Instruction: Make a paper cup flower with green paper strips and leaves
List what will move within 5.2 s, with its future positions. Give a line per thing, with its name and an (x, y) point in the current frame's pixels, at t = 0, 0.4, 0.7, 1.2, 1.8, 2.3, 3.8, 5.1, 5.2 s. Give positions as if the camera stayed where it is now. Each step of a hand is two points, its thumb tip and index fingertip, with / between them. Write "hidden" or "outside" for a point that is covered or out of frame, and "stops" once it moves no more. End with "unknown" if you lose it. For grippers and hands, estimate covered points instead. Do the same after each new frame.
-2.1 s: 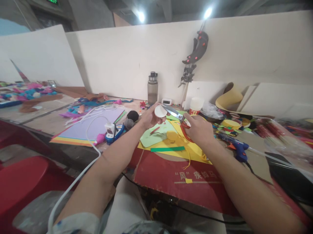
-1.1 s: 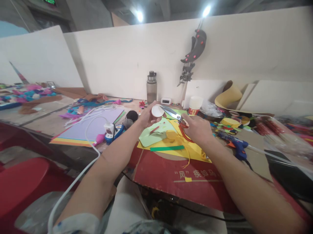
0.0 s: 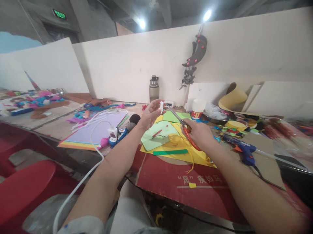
left hand: (162, 110)/(162, 101) (163, 111)/(163, 100) (163, 111)/(163, 101) (163, 111)/(164, 101) (163, 112)/(161, 103) (170, 116)/(166, 106) (163, 110)/(163, 101) stops
right hand: (184, 127)/(183, 123) (184, 129)/(180, 126) (184, 130)/(180, 126) (184, 130)/(180, 127) (180, 130)/(177, 127) (179, 129)/(179, 123) (180, 129)/(180, 127) stops

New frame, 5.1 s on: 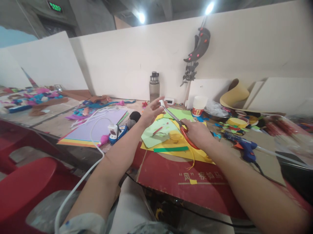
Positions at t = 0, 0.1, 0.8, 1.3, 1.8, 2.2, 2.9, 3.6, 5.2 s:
scissors with red and yellow handles: (181, 124) (182, 124) (180, 125) (181, 124) (181, 123) (182, 123) (182, 124) (182, 125) (188, 117)
left hand: (164, 109)/(165, 97) (164, 109)/(165, 97) (164, 108)/(160, 99) (167, 112)/(165, 101) (169, 114)/(166, 102) (163, 105)/(166, 101) (163, 108)/(160, 107) (164, 109)/(161, 107) (167, 111)/(169, 111)
right hand: (184, 128)/(181, 124) (184, 127)/(181, 124) (178, 129)/(177, 127) (183, 128)/(180, 124) (184, 127)/(181, 123) (183, 127)/(180, 123) (184, 127)/(181, 123) (184, 128)/(180, 124) (178, 122)/(180, 118)

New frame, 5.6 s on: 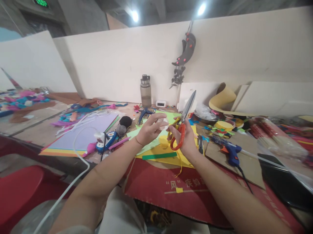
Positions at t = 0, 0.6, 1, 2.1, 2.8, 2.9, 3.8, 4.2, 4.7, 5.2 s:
white paper cup base: (164, 123) (155, 114) (169, 122) (156, 114) (155, 113) (154, 112) (151, 118) (144, 116) stops
scissors with red and yellow handles: (182, 122) (177, 123) (185, 121) (172, 126) (172, 126) (173, 125) (168, 130) (164, 133) stops
left hand: (164, 127)/(169, 125) (156, 113)/(159, 112) (167, 129)/(175, 121) (163, 120)/(154, 107) (162, 119)/(154, 107) (159, 117)/(157, 108) (151, 105)/(154, 114) (145, 106)/(151, 111) (147, 109)/(150, 114) (147, 111)/(150, 115)
right hand: (169, 125)/(176, 120) (165, 130)/(170, 120) (171, 124)/(177, 118) (171, 130)/(173, 126) (172, 130)/(172, 126) (171, 128)/(172, 124) (162, 134)/(165, 135) (159, 139)/(163, 141) (159, 139)/(164, 144) (158, 142)/(163, 144)

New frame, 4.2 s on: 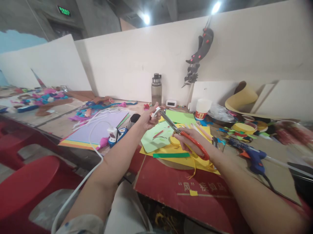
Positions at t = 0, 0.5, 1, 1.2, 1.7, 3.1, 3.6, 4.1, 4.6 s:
white paper cup base: (156, 113) (156, 114) (156, 115) (156, 115) (156, 115) (160, 109) (161, 107) stops
left hand: (157, 103)/(163, 108) (159, 107)/(162, 111) (159, 108)/(162, 112) (161, 108)/(162, 113) (159, 110)/(163, 114) (158, 103)/(165, 104) (160, 104)/(162, 105) (162, 107)/(162, 105) (162, 106)/(163, 105)
right hand: (172, 136)/(176, 140) (172, 137)/(177, 142) (171, 139)/(176, 142) (171, 138)/(176, 142) (171, 139)/(176, 142) (175, 132)/(179, 139) (176, 131)/(178, 138) (176, 132)/(183, 140) (176, 131)/(181, 139)

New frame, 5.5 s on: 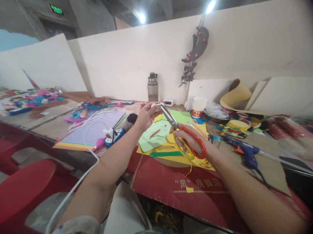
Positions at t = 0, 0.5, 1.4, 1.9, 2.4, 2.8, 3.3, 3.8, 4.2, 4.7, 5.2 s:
white paper cup base: (157, 105) (157, 106) (157, 105) (157, 105) (157, 105) (157, 106) (154, 110) (158, 114) (160, 115) stops
scissors with red and yellow handles: (177, 127) (176, 127) (176, 127) (176, 127) (176, 127) (175, 128) (182, 122) stops
left hand: (157, 105)/(159, 104) (157, 105)/(158, 104) (156, 104)/(159, 104) (157, 105)/(159, 105) (158, 105)/(159, 104) (158, 104)/(158, 105) (159, 107)/(158, 107) (164, 111)/(163, 111) (166, 115)/(165, 113) stops
right hand: (172, 132)/(174, 135) (173, 131)/(172, 134) (172, 132)/(173, 134) (173, 132)/(173, 134) (174, 133)/(173, 136) (169, 133)/(176, 137) (182, 127)/(180, 120) stops

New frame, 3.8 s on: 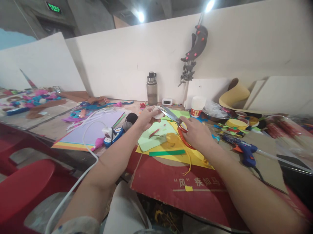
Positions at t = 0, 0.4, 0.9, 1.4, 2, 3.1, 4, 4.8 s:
white paper cup base: (157, 113) (159, 115) (160, 114) (161, 115) (162, 116) (160, 117) (161, 115) (176, 118)
scissors with red and yellow handles: (180, 122) (180, 121) (180, 122) (180, 121) (181, 120) (180, 121) (185, 119) (195, 117)
left hand: (163, 111)/(162, 110) (165, 114)/(164, 112) (165, 113)/(164, 112) (166, 113)/(164, 112) (167, 115)/(163, 114) (164, 116)/(163, 115) (164, 114)/(164, 114) (178, 126)/(183, 120)
right hand: (181, 127)/(180, 121) (182, 128)/(180, 122) (182, 128)/(180, 122) (182, 127)/(181, 120) (182, 126)/(182, 118) (183, 127)/(181, 121) (181, 122)/(181, 119) (181, 119)/(187, 116)

